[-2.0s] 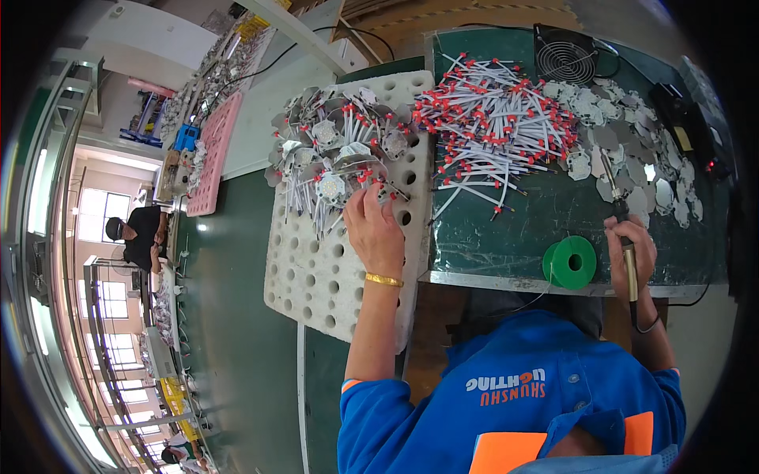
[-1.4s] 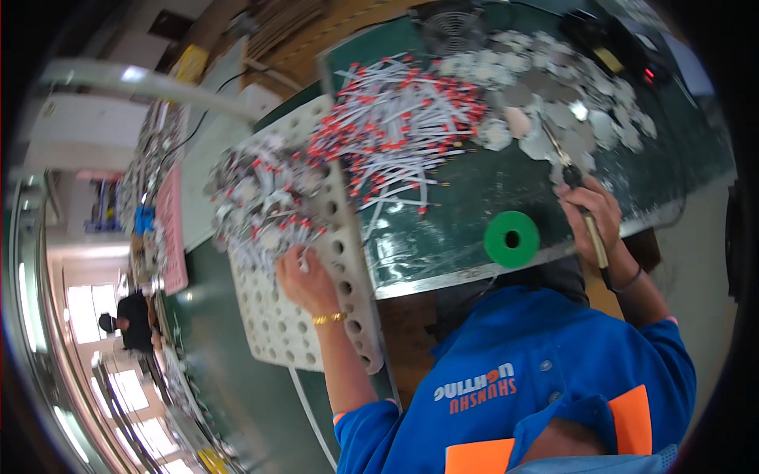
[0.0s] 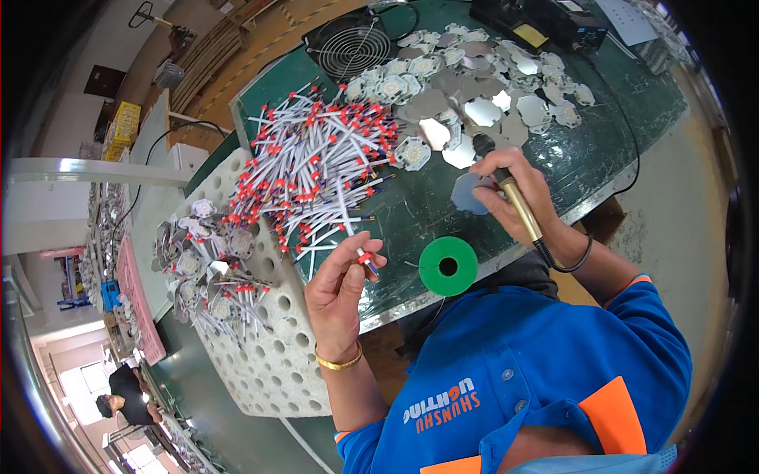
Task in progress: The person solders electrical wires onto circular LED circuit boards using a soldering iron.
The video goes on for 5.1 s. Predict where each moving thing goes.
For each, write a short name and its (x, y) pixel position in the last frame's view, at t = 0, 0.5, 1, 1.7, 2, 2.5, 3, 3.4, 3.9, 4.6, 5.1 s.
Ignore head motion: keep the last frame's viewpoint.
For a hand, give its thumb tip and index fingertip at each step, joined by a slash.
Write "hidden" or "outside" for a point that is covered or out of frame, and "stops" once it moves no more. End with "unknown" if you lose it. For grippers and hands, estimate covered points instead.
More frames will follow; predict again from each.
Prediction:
soldering iron with gold handle: (491, 158) (457, 159) (435, 161) (443, 131) (437, 140) (438, 145) (422, 157) (421, 157) (423, 156) (419, 176) (416, 177)
white LED circuit board: (471, 193) (444, 205) (408, 215) (416, 173) (415, 183) (417, 181) (407, 192) (404, 194) (414, 191) (412, 210) (407, 212)
white wire with red clip: (351, 231) (392, 259) (379, 200) (402, 217) (407, 221) (401, 219) (398, 227) (406, 227) (404, 226) hidden hidden
left hand: (361, 264)/(360, 236) (379, 220)/(381, 213) (389, 199)/(389, 196) (404, 217)/(420, 206) (402, 221)/(423, 215) (400, 218)/(413, 204) (410, 223)/(406, 212) (416, 227)/(407, 219) (396, 222)/(403, 211) (412, 232)/(408, 229) (411, 234)/(411, 240)
right hand: (480, 189)/(485, 170) (453, 196)/(457, 191) (430, 211)/(429, 193) (431, 180)/(445, 150) (429, 189)/(443, 164) (438, 188)/(439, 172) (428, 199)/(427, 180) (424, 199)/(428, 181) (428, 195)/(429, 173) (431, 217)/(427, 197) (428, 218)/(422, 200)

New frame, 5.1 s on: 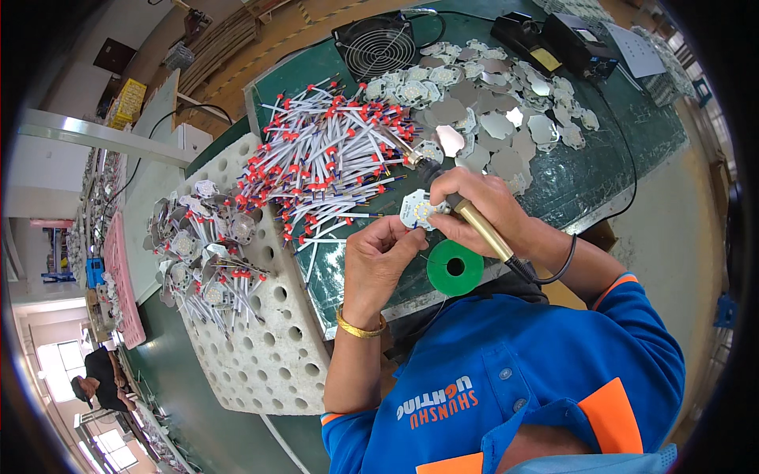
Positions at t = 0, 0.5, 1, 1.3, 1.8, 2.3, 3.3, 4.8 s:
soldering iron with gold handle: (433, 175) (502, 255) (504, 279) (501, 280) (492, 280) (507, 274) (457, 197) (512, 277)
white LED circuit board: (420, 210) (409, 227) (414, 234) (417, 236) (413, 230) (412, 229) (438, 226) (447, 246)
left hand: (420, 232)/(419, 238) (411, 252)/(410, 263) (414, 261)/(412, 265) (415, 262)/(414, 266) (413, 258)/(412, 267) (412, 254)/(412, 266) (426, 246)/(430, 228) (427, 261)/(427, 249)
right hand: (439, 217)/(437, 197) (527, 314)/(503, 267) (522, 295)/(511, 292) (522, 298)/(510, 288) (504, 284)/(494, 293) (517, 277)/(510, 284) (449, 230)/(462, 221) (525, 288)/(512, 296)

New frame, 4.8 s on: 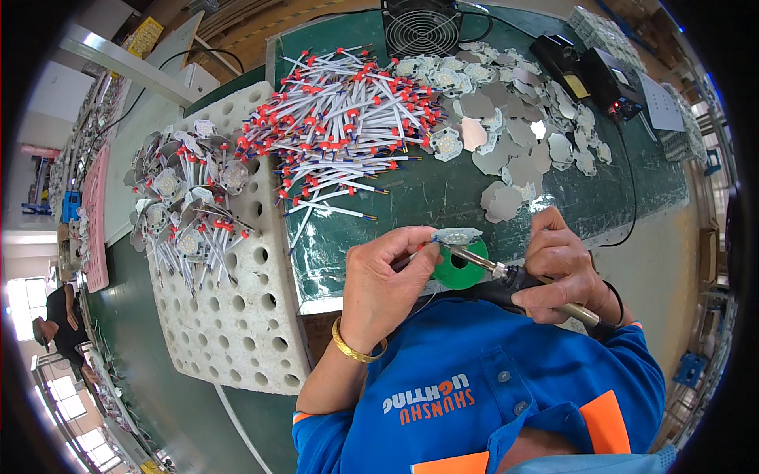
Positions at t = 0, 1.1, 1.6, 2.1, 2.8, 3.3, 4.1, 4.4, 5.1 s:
soldering iron with gold handle: (518, 280) (516, 253) (480, 198) (479, 195) (480, 181) (518, 198) (522, 187) (528, 184) (521, 167)
white LED circuit board: (457, 236) (447, 229) (456, 227) (459, 231) (460, 216) (354, 204) (293, 200) (296, 194) (375, 187)
white wire with red clip: (403, 262) hidden hidden (437, 246) (436, 227) (337, 217) (292, 221) (296, 216) (382, 211)
white wire with red clip: hidden hidden hidden hidden hidden hidden hidden (326, 259) (398, 241)
left hand: (433, 248)/(435, 235) (427, 241)/(432, 234) (435, 235)/(442, 228) (438, 238)/(441, 240) (436, 228)/(432, 227) (348, 224)/(342, 208) (313, 210)/(303, 215) (320, 212)/(311, 210) (401, 212)/(409, 199)
right hand: (528, 294)/(518, 298) (523, 268)/(519, 271) (470, 233)/(483, 218) (475, 231)/(485, 213) (478, 211)/(489, 198) (505, 228)/(508, 209) (504, 217)/(511, 196) (506, 210)/(517, 194) (496, 194)/(511, 185)

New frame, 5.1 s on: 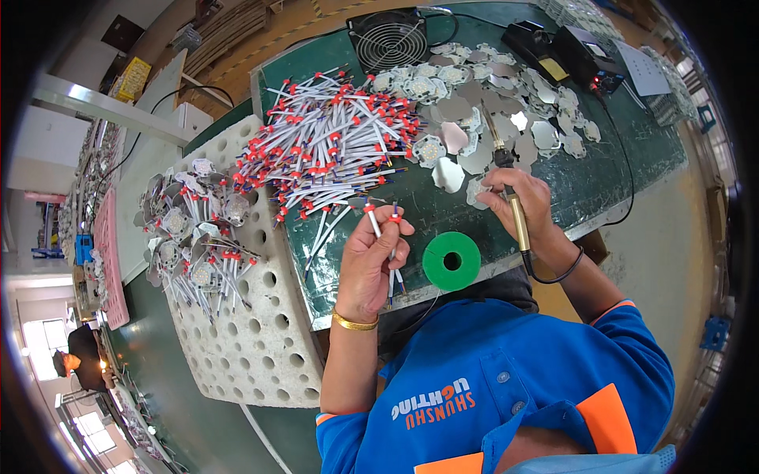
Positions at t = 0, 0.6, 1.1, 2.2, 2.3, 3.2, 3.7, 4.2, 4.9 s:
soldering iron with gold handle: (504, 162) (487, 149) (452, 172) (449, 177) (452, 168) (437, 144) (493, 166) (505, 280) (498, 282)
white LED circuit board: (365, 203) (379, 188) (377, 184) (381, 181) (380, 179) (364, 187) (360, 210) (366, 235) (366, 239)
white wire with red clip: (375, 225) (388, 218) (385, 213) (391, 210) (390, 209) (378, 219) (375, 240) (385, 263) (385, 267)
white LED circuit board: (479, 193) (450, 199) (439, 217) (420, 198) (421, 190) (419, 179) (419, 206) (424, 227) (424, 228)
white wire with red clip: (394, 251) (413, 214) (409, 207) hidden hidden hidden (406, 228) (410, 238) (415, 251)
left hand: (392, 224)/(399, 210) (413, 212)/(415, 204) (415, 207)/(413, 197) (415, 209)/(419, 207) (414, 205)/(417, 202) (408, 208)/(409, 201) (408, 232)/(410, 233) (412, 252)/(415, 249) (414, 253)/(416, 255)
right hand: (484, 193)/(496, 182) (469, 192)/(479, 175) (453, 211)/(457, 186) (441, 211)/(444, 201) (441, 206)/(447, 193) (433, 195)/(440, 169) (468, 219)/(480, 196) (515, 305)/(504, 296) (508, 302)/(500, 295)

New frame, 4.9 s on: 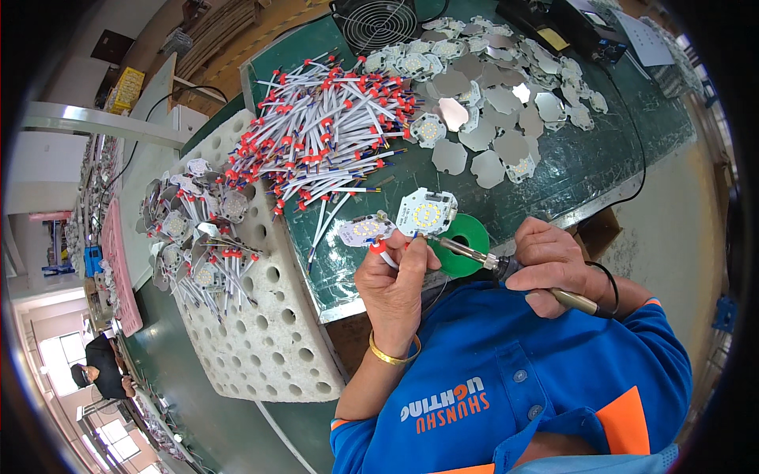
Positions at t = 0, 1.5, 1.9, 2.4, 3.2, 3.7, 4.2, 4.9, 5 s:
soldering iron with gold handle: (508, 268) (455, 180) (469, 186) (468, 197) (441, 219) (422, 95) (419, 89) (482, 213) (478, 210)
white LED circuit board: (365, 229) (377, 205) (379, 214) (379, 216) (318, 251) (355, 216) (308, 172) (287, 179) (289, 178)
white wire with red clip: (387, 257) (393, 230) (404, 236) (403, 243) (346, 266) (377, 236) (337, 213) (315, 218) (316, 219)
white LED circuit board: (426, 213) (441, 209) (446, 212) (446, 220) (371, 233) (405, 200) (381, 167) (375, 178) (375, 175)
white wire with red clip: (417, 238) (418, 268) hidden hidden (375, 283) hidden hidden hidden hidden
green solder wire spool: (459, 245) (459, 245) (459, 245) (459, 245) (459, 245) (441, 257) (452, 254) stops
left hand: (416, 241)/(419, 243) (418, 224)/(423, 208) (425, 226)/(430, 211) (427, 231)/(427, 216) (353, 248)/(358, 240) (386, 215)/(397, 214) (359, 182)/(363, 182) (344, 191)/(346, 185) (344, 193)/(346, 185)
right hand: (520, 289)/(510, 282) (451, 212)/(462, 202) (454, 217)/(470, 209) (453, 224)/(471, 215) (449, 251)/(442, 244) (403, 203)/(429, 179) (393, 189)/(411, 137) (538, 317)/(503, 219) (510, 291)/(495, 229)

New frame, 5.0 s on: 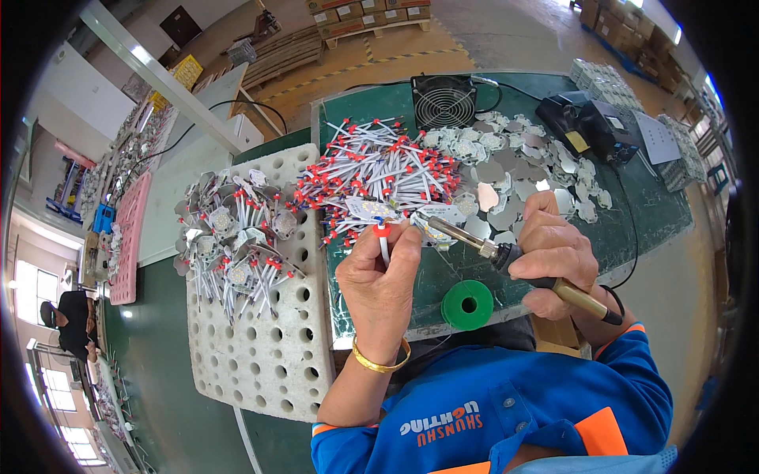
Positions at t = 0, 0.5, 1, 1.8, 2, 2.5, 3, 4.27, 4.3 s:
soldering iron with gold handle: (508, 257) (501, 259) (500, 256) (476, 206) (475, 214) (495, 191) (485, 213) (503, 192) (502, 190)
white LED circuit board: (372, 211) (372, 212) (373, 210) (402, 225) (396, 230) (388, 222) (337, 251) (405, 253) (404, 252)
white wire with red clip: (384, 248) (385, 249) (384, 246) (412, 253) (407, 255) (391, 251) (349, 266) (417, 274) (417, 272)
white LED circuit board: (436, 226) (437, 222) (436, 221) (461, 241) (464, 254) (404, 228) (328, 265) (387, 262) (386, 261)
white wire with red clip: hidden hidden hidden (426, 293) (435, 260) (425, 287) hidden (382, 270) (381, 268)
white LED circuit board: hidden hidden hidden hidden hidden (482, 226) (475, 230) (475, 243) (475, 241)
white wire with red clip: hidden hidden hidden hidden hidden hidden (379, 252) (439, 268) (438, 267)
left hand: (412, 234)/(413, 229) (412, 236)/(413, 228) (411, 234)/(414, 231) (435, 244)/(439, 238) (426, 248)/(434, 241) (372, 246)/(411, 257) (369, 256)/(366, 251) (450, 265)/(453, 259) (450, 264)/(452, 257)
right hand: (521, 313)/(517, 269) (510, 284)/(506, 278) (508, 272)/(503, 271) (473, 236)/(480, 227) (477, 247)/(483, 238) (484, 224)/(492, 211) (480, 244)/(482, 228) (482, 234)/(499, 214) (482, 233)/(498, 213)

